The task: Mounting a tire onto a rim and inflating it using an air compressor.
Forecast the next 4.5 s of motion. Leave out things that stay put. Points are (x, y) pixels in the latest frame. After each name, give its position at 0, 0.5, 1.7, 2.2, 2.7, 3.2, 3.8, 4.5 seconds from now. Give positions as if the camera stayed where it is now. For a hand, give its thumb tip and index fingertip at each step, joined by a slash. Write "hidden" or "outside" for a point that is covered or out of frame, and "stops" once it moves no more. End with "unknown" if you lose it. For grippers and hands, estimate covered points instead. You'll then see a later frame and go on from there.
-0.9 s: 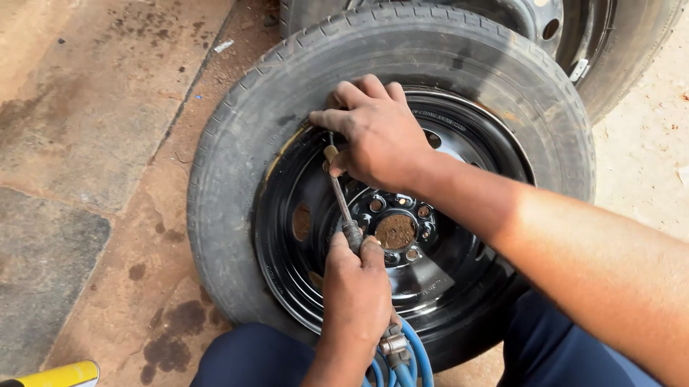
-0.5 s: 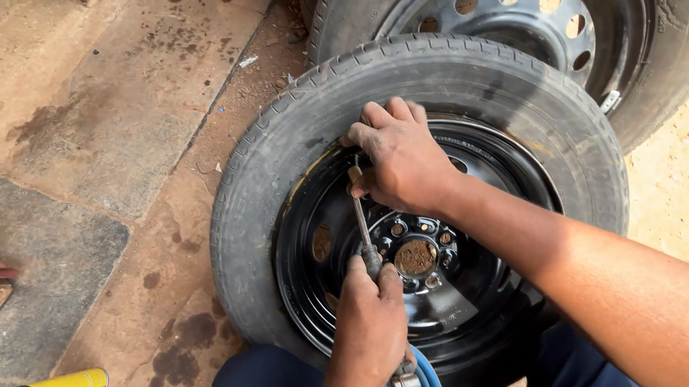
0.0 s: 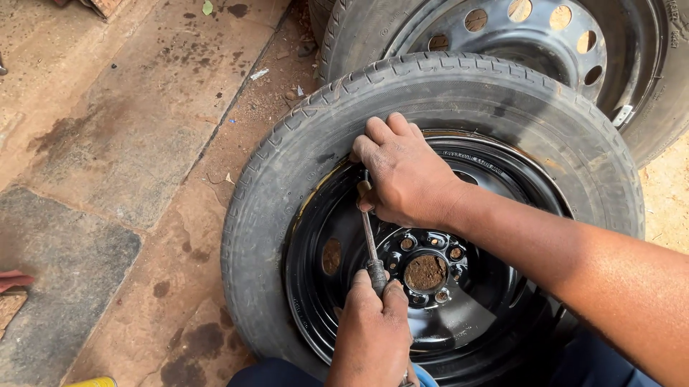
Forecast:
air inflator with blue hose: (376, 270) (376, 273) (384, 278) (385, 268) (385, 264) (391, 266) (384, 269) (377, 271)
left hand: (399, 277)/(391, 289) (399, 284)/(388, 294) (374, 246)/(403, 256) (378, 242)/(401, 256) (377, 238)/(400, 251) (378, 237)/(402, 252) (374, 236)/(396, 252) (369, 237)/(387, 259)
right hand: (366, 208)/(358, 161) (368, 212)/(361, 161) (374, 217)/(363, 167) (371, 216)/(362, 166) (370, 213)/(360, 166) (368, 219)/(355, 172) (365, 208)/(347, 170) (372, 210)/(357, 177)

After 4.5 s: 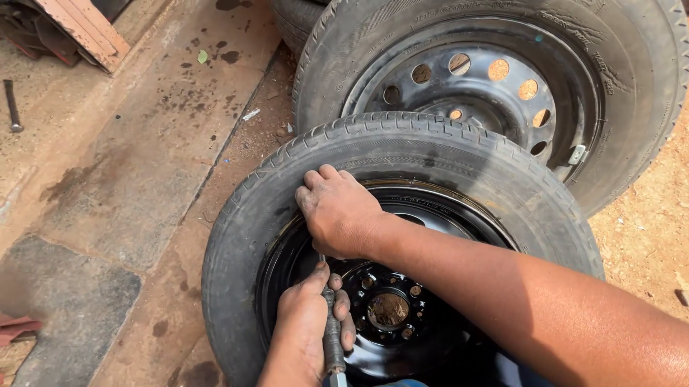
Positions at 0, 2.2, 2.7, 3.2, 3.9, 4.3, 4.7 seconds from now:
air inflator with blue hose: (328, 296) (318, 316) (325, 322) (325, 328) (333, 318) (335, 316) (332, 311)
tire on glossy black rim: (394, 288) (394, 288) (394, 288) (394, 288) (371, 293) stops
left hand: (321, 264)/(337, 284) (321, 249)/(305, 228) (323, 252)/(308, 227) (320, 255)/(305, 231) (326, 250)/(312, 228) stops

